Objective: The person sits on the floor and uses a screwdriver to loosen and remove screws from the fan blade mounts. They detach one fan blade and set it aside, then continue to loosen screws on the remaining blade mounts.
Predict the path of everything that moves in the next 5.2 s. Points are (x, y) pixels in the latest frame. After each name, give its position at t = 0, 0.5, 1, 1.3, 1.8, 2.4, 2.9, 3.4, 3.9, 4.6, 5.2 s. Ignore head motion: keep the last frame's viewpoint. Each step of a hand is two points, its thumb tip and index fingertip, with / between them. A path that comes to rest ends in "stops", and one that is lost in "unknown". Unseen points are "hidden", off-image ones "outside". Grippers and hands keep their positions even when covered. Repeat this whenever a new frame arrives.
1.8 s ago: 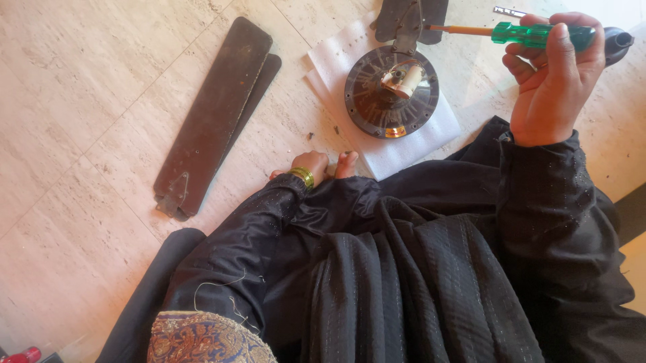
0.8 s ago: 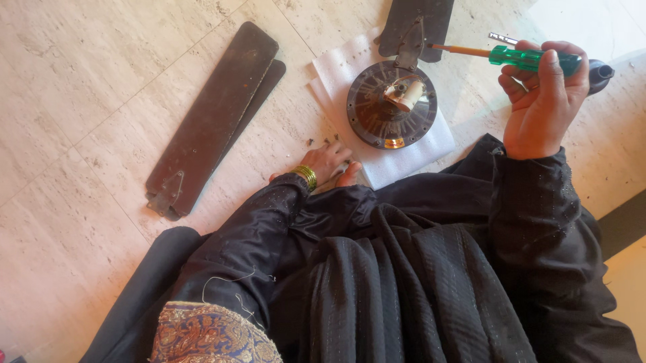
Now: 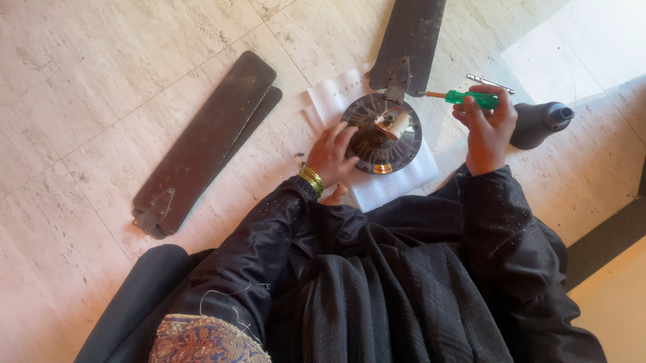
green-handled screwdriver: (458, 98) (434, 102) (434, 112) (428, 129) (475, 101) (471, 110) (457, 119) (480, 90) (458, 94) (455, 96) (444, 77)
white cylindrical fan capacitor: (399, 125) (399, 125) (394, 130) (389, 131) (395, 134) (397, 135) (396, 136) (397, 134) (392, 129) (386, 119) (385, 113)
left hand: (356, 157)/(353, 125) (400, 147)/(385, 105) (397, 145)/(381, 102) (395, 129)/(386, 103) (392, 133)/(373, 96) (379, 119)/(359, 95) (387, 127)/(366, 97) (405, 148)/(373, 96) (393, 141)/(382, 98) (374, 127)/(371, 99) (383, 135)/(372, 100)
right hand: (467, 97)/(472, 90) (439, 102)/(447, 91) (435, 108)/(444, 97) (436, 115)/(443, 109) (487, 95)/(496, 90) (474, 109)/(483, 103) (466, 111)/(471, 108) (484, 88)/(494, 80) (462, 96)/(473, 77) (460, 98)/(471, 79) (457, 54)/(451, 51)

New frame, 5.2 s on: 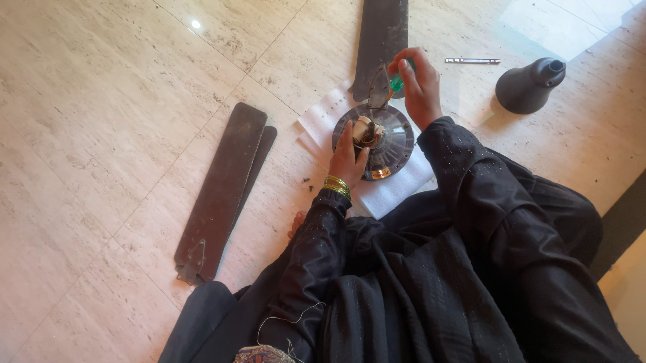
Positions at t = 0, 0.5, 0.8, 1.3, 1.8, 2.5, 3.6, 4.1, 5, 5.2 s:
green-handled screwdriver: (398, 84) (382, 76) (389, 72) (386, 71) (385, 71) (391, 70) (385, 71) (391, 67) stops
right hand: (402, 61)/(397, 59) (384, 46)/(383, 46) (391, 49)/(398, 35) (383, 51)/(388, 42) (381, 54)/(387, 41) (392, 47)/(394, 41) (387, 42)/(384, 39) (401, 38)/(398, 31) (393, 44)/(392, 34) (395, 44)/(392, 32)

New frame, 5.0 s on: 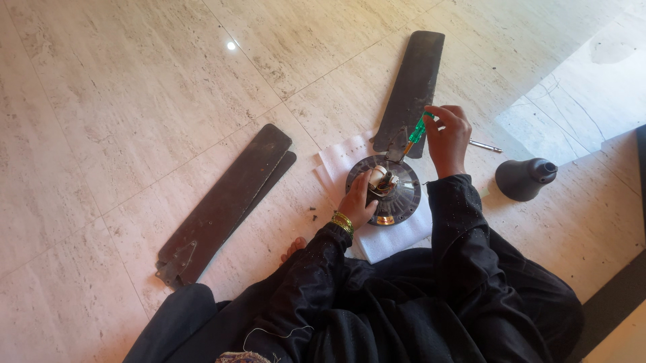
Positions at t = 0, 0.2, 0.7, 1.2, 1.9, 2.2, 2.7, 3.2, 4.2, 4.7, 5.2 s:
right hand: (426, 117)/(427, 108) (427, 117)/(427, 107) (428, 117)/(431, 114) (426, 117)/(425, 110) (416, 119)/(416, 113) (419, 120)/(421, 110) (413, 121)/(425, 115) (424, 119)/(423, 109) (418, 122)/(429, 118) (422, 122)/(429, 109) (411, 123)/(420, 118)

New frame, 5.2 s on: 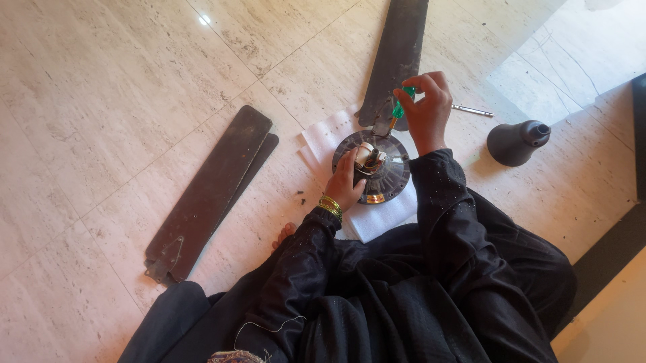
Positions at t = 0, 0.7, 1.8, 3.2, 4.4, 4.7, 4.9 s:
right hand: (397, 90)/(406, 85) (400, 90)/(409, 80) (414, 87)/(412, 78) (419, 88)/(422, 75) (417, 85)/(419, 70) (414, 88)/(415, 73) (412, 88)/(412, 73)

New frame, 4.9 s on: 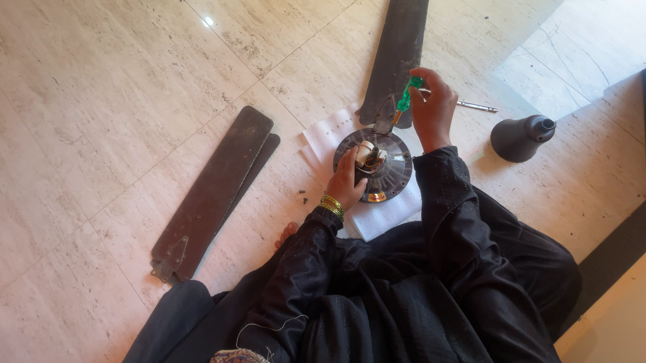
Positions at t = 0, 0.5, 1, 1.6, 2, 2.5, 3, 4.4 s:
green-handled screwdriver: (405, 102) (401, 101) (404, 102) (401, 103) (398, 104) (394, 114) (391, 122) (394, 120)
right hand: (412, 86)/(412, 71) (408, 87)/(408, 72) (411, 87)/(409, 74) (409, 88)/(407, 73) (404, 90)/(402, 76) (396, 110)/(392, 94) (394, 130)/(389, 116) (395, 125)/(392, 114)

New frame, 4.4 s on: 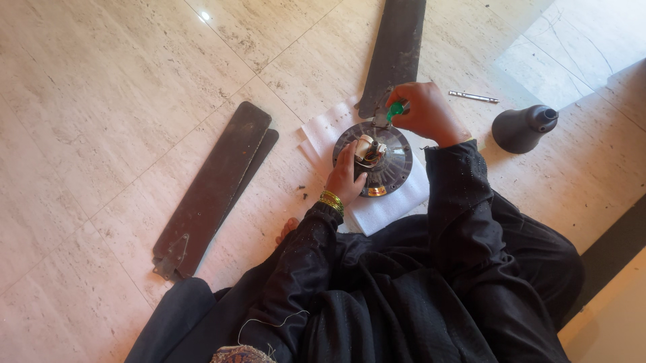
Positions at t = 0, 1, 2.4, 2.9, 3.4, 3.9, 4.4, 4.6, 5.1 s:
green-handled screwdriver: (393, 112) (395, 107) (398, 107) (398, 107) (398, 107) (396, 101) stops
right hand: (394, 118)/(390, 106) (396, 109)/(396, 96) (402, 104)/(400, 90) (403, 103)/(402, 89) (402, 103)/(400, 89) (395, 87)/(402, 77) (408, 80)/(406, 67) (401, 84)/(410, 76) (401, 84)/(400, 73)

